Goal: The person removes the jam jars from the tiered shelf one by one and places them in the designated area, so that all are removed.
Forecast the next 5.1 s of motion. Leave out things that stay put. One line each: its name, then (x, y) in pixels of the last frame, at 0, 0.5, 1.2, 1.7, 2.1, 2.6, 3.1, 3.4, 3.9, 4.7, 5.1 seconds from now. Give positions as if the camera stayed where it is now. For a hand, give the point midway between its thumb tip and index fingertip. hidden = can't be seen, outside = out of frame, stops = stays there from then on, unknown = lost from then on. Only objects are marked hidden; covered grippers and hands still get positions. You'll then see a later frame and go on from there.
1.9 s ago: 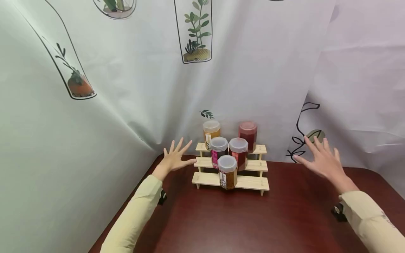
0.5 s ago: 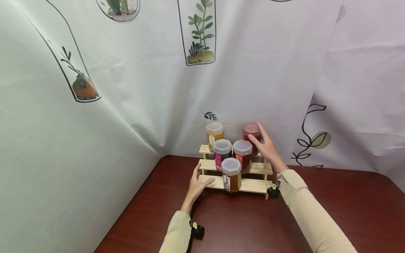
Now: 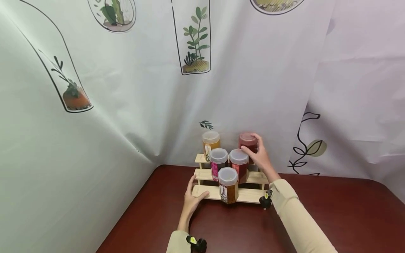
dark red jam jar with pinkish lid: (248, 144) (249, 144) (265, 149) (299, 159) (305, 172) stops
right hand: (246, 140) (247, 140) (265, 140) (303, 151) (309, 163) (306, 168) (307, 168) (307, 162) (284, 139) (224, 126) (211, 129)

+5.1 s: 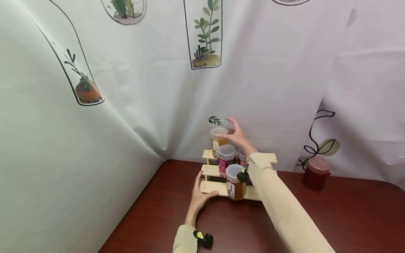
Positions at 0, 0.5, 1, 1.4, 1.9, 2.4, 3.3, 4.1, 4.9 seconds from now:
yellow jam jar: (219, 141) (219, 141) (219, 141) (220, 140) (227, 131) (257, 116) (331, 122) (352, 156) (344, 178)
right hand: (220, 125) (214, 133) (214, 133) (215, 131) (224, 119) (257, 102) (336, 105) (359, 142) (349, 166)

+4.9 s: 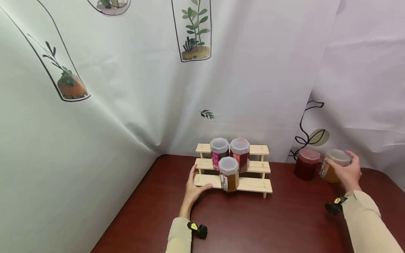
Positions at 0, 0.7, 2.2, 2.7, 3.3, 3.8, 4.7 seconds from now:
red jam jar with red label: (240, 154) (240, 154) (240, 154) (240, 154) (243, 156) (254, 157) (298, 170)
right hand: (340, 156) (345, 147) (246, 148) (241, 148) (244, 149) (258, 150) (306, 161)

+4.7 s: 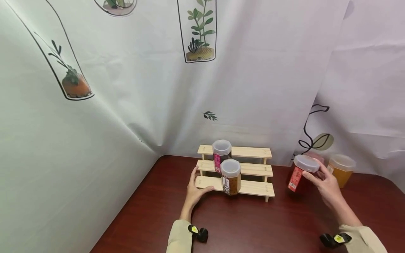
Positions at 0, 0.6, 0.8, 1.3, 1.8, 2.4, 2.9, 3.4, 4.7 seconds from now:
red jam jar with red label: (302, 174) (313, 184) stops
dark purple jam jar with magenta label: (221, 155) (221, 155) (221, 155) (221, 155) (221, 155) (221, 155) (221, 155) (222, 155) (237, 149)
right hand: (310, 165) (318, 177) (318, 178) (319, 178) (339, 161) (279, 139) (234, 142) (221, 146) (237, 141)

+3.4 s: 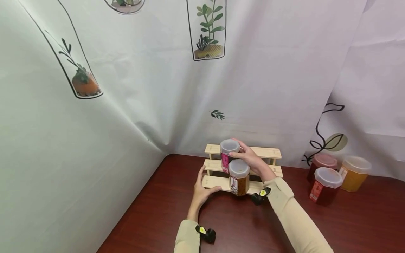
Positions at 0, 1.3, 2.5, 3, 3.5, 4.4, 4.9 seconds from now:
dark purple jam jar with magenta label: (230, 155) (245, 149) (372, 154) (371, 182) (371, 183) (369, 187) (369, 187)
right hand: (229, 146) (246, 141) (381, 141) (380, 172) unknown

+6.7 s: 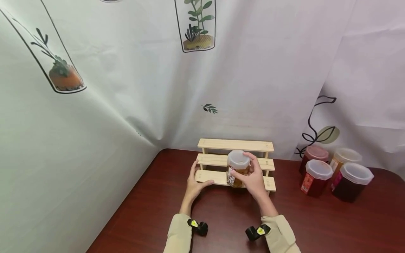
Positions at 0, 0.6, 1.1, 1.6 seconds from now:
amber jam jar with white label: (238, 169) (280, 161) (333, 177) (341, 193)
right hand: (236, 163) (283, 156) (336, 170) (344, 185)

